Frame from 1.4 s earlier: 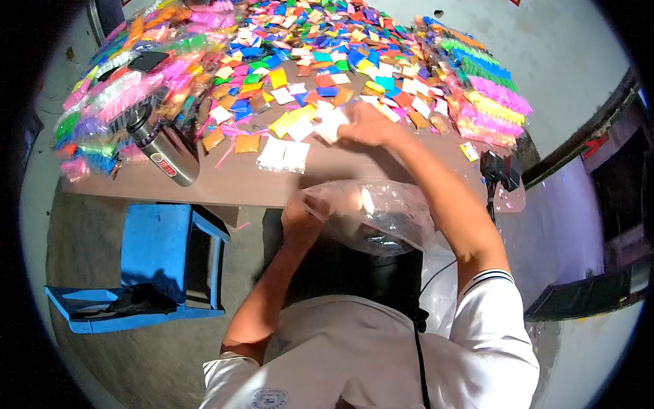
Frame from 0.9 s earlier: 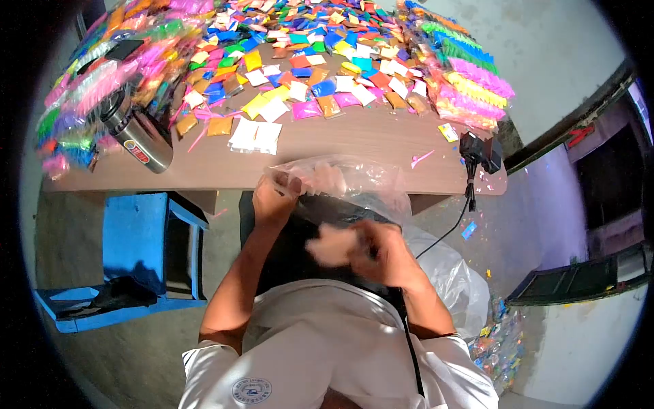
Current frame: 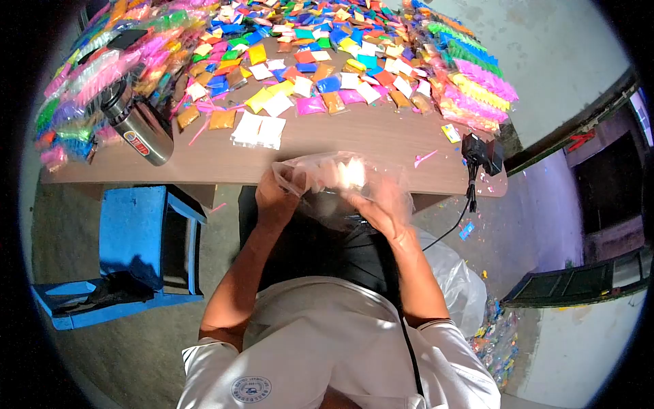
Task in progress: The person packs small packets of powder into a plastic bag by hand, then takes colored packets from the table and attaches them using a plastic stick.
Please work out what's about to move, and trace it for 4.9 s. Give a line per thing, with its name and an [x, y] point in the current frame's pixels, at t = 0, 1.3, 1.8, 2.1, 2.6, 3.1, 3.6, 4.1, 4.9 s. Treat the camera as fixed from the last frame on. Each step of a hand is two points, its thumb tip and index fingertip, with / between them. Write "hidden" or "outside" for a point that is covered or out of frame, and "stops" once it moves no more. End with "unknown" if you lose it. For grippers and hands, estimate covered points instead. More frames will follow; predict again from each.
clear plastic bag: [342, 186] [337, 192] [333, 198] [344, 191] [345, 189] [344, 185] [345, 185] [328, 185] [323, 203]
stack of white powder packets: [271, 132] [265, 131] [269, 124] [293, 103] [378, 205] [367, 172] hidden hidden hidden
right hand: [349, 189]/[357, 165] [276, 135]/[280, 125] [274, 135]/[279, 128] [306, 110]/[307, 107] [376, 218]/[386, 192] [368, 180]/[373, 166] [372, 184]/[381, 166] [342, 206]/[335, 197] [247, 137]/[247, 125]

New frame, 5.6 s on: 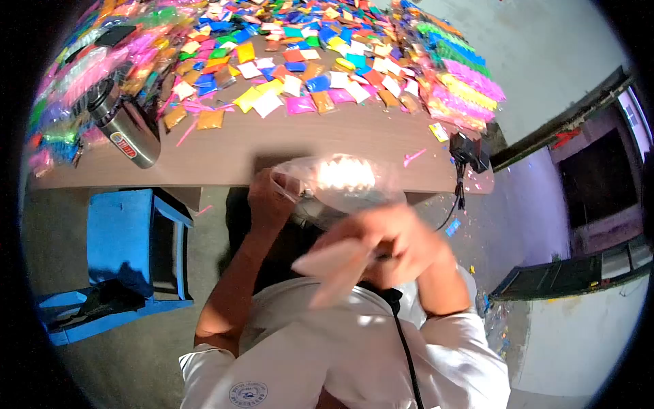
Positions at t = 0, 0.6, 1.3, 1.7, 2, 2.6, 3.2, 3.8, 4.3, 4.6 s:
clear plastic bag: [339, 184] [348, 186] [340, 183] [341, 184] [340, 183] [338, 182] [338, 181] [346, 182] [342, 174] [335, 164]
stack of white powder packets: [332, 268] [398, 188] [382, 170] hidden hidden hidden hidden hidden hidden hidden
left hand: [294, 180]/[283, 177] [298, 183]/[286, 182] [301, 183]/[286, 181] [296, 182]/[286, 184] [298, 185]/[287, 185] [298, 184]/[286, 181] [301, 186]/[286, 186] [291, 179]/[281, 181] [292, 167]/[281, 181] [289, 147]/[286, 158]
right hand: [359, 261]/[327, 236] [394, 197]/[407, 177] [377, 180]/[394, 163] [377, 181]/[389, 163] [376, 177]/[389, 166] [376, 183]/[381, 176] [381, 173]/[386, 172] [418, 235]/[422, 218] [386, 179]/[387, 155] [384, 156]/[391, 164]

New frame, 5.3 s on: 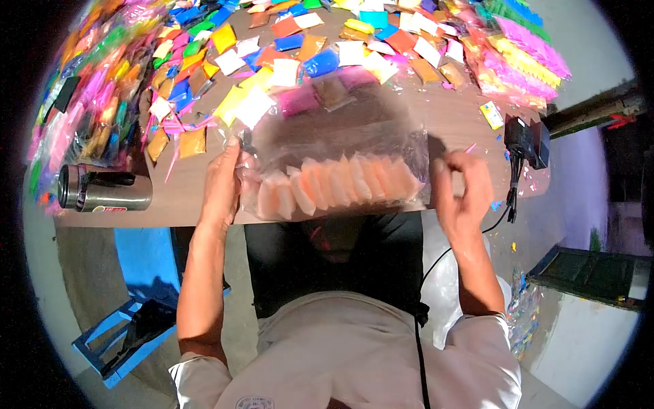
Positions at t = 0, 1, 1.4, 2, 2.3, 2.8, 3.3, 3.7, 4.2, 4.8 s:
clear plastic bag: [335, 169] [303, 175] [313, 175] [342, 173] [345, 183] [343, 183] [360, 183] [360, 183] [344, 186] [340, 183]
left hand: [234, 137]/[251, 157] [243, 176]/[253, 194] [179, 156]/[193, 167] [300, 182]/[291, 179] [293, 180]/[287, 180] [317, 171]/[305, 171] [332, 173]/[318, 172] [332, 171]/[317, 176] [329, 168]/[316, 175] [331, 186]/[319, 180]
right hand: [440, 163]/[451, 154] [319, 184]/[315, 162] [323, 183]/[329, 177] [323, 182]/[329, 175] [378, 167]/[375, 153] [363, 180]/[372, 175] [412, 148]/[409, 140] [394, 168]/[397, 161] [359, 185]/[366, 177] [364, 180]/[373, 177]

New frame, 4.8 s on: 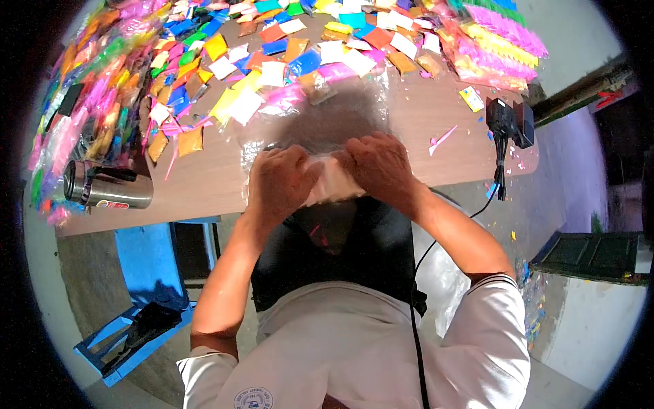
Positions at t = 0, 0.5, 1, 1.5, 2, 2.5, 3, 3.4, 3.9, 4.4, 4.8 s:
clear plastic bag: [325, 166] [318, 164] [329, 169] [323, 166] [312, 159] [312, 162] [304, 174] [313, 178] [311, 167] [315, 163] [317, 164]
left hand: [316, 167]/[305, 163] [303, 155]/[298, 158] [308, 169]/[297, 168] [300, 162]/[290, 172] [292, 155]/[286, 160] [291, 161]/[284, 166] [290, 162]/[284, 167] [286, 175]/[285, 174] [296, 232]/[290, 226] [283, 187]/[278, 182] [286, 198]/[281, 199]
right hand: [348, 162]/[357, 159] [330, 172]/[339, 164] [338, 159]/[351, 157] [338, 169]/[348, 158] [318, 166]/[329, 166] [305, 106]/[304, 75] [316, 160]/[320, 147] [328, 196]/[328, 187] [325, 188]/[320, 175] [329, 200]/[327, 183] [381, 165]/[384, 158]

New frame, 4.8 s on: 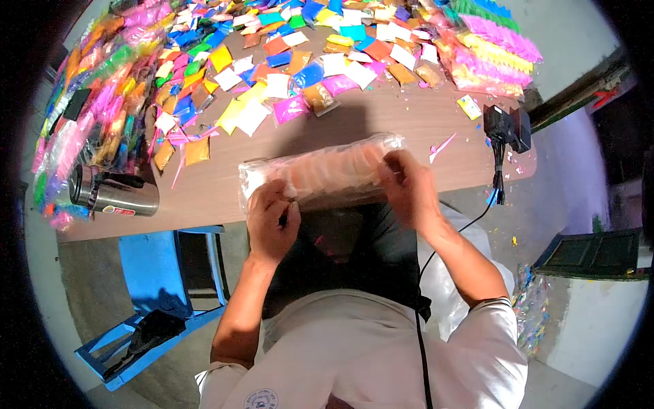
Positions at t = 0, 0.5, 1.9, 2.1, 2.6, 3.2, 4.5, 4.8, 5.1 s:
clear plastic bag: [323, 173] [319, 174] [317, 154] [320, 152] [384, 64] [516, 30] [499, 17] stops
left hand: [293, 205]/[288, 207] [294, 206]/[288, 206] [229, 185]/[236, 193] [240, 187]/[243, 190] [246, 182]/[247, 192] [249, 182]/[247, 184] stops
right hand: [384, 174]/[387, 166] [380, 187]/[378, 143] [331, 137]/[329, 126] [327, 127]/[322, 124] [400, 89]/[395, 63] [532, 38]/[531, 40] [511, 13]/[518, 14] [495, 11]/[510, 19] [494, 12]/[507, 18]

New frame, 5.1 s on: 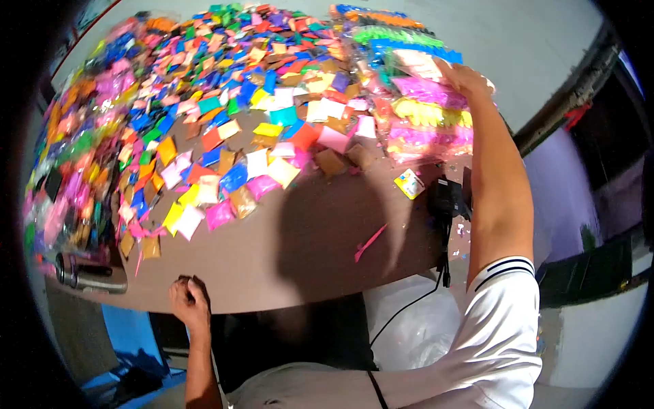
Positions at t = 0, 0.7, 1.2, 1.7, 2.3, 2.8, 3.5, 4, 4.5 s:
left hand: [190, 282]/[190, 283] [191, 283]/[191, 284] [191, 288]/[190, 293] [199, 289]/[195, 302] [210, 284]/[203, 297] [207, 250]/[202, 264] [213, 253]/[208, 264] stops
right hand: [434, 63]/[454, 65] [351, 228]/[352, 226] [285, 277]/[287, 271] [286, 274]/[288, 271] [287, 276]/[288, 271] [288, 276]/[290, 269] [226, 223]/[217, 203] [199, 222]/[187, 207] [193, 211]/[190, 203]

